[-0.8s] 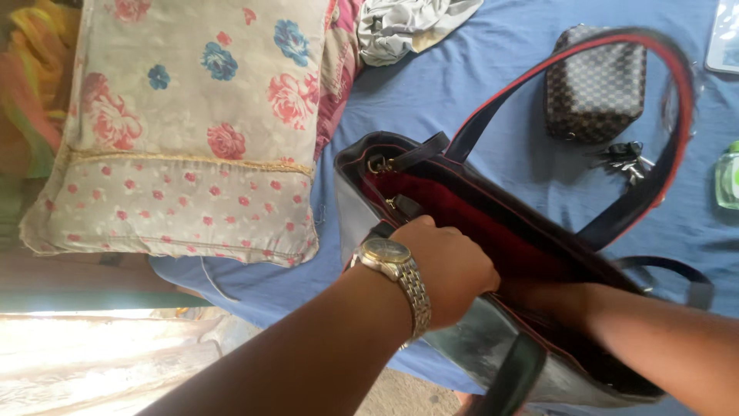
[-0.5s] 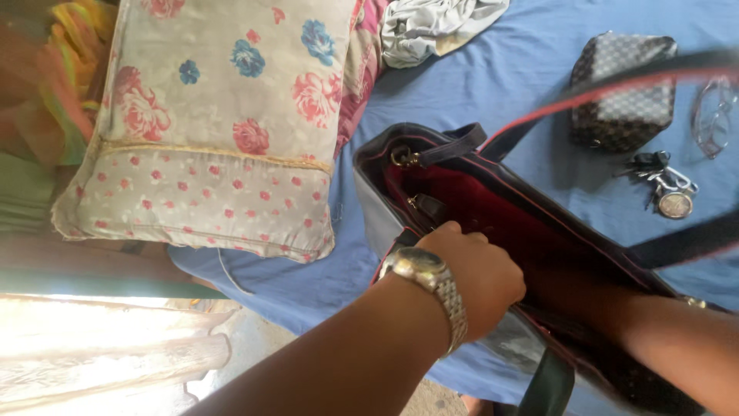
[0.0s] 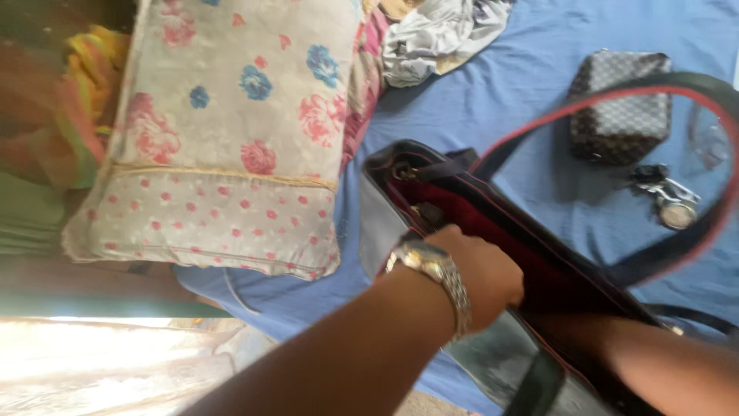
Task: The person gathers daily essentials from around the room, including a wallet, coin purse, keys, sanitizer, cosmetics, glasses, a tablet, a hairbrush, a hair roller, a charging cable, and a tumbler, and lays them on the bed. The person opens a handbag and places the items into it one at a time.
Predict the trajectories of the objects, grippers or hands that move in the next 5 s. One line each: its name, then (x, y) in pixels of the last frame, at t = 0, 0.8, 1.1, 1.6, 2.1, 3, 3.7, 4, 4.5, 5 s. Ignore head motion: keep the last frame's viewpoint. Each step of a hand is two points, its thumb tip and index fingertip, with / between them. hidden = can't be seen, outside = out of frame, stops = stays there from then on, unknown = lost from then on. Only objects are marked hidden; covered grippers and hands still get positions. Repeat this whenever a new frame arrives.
black handbag with red lining: (514, 283) (501, 262) (503, 255) (469, 266) (508, 281) (506, 267) (520, 235) (527, 230) (518, 232) (515, 233)
eyeglasses: (707, 136) (707, 136) (707, 136) (707, 136) (707, 136) (707, 136) (707, 136) (685, 130) (693, 164) (707, 161)
left hand: (479, 297)/(506, 304) (448, 262)/(476, 274) (454, 257)/(474, 271) (453, 251)/(462, 254) (523, 267)/(477, 253) (491, 258)/(447, 171) (499, 228)/(466, 150) (504, 231)/(476, 157) (493, 234)/(466, 162) (491, 232)/(464, 157)
right hand: (493, 291)/(483, 264) (511, 246)/(507, 234) (529, 234)/(518, 229) (557, 266)/(533, 277) (542, 294)/(537, 280) (559, 266)/(559, 290) (663, 158)/(666, 150) (636, 166)/(648, 143) (670, 197)/(697, 179) (672, 190)/(689, 191)

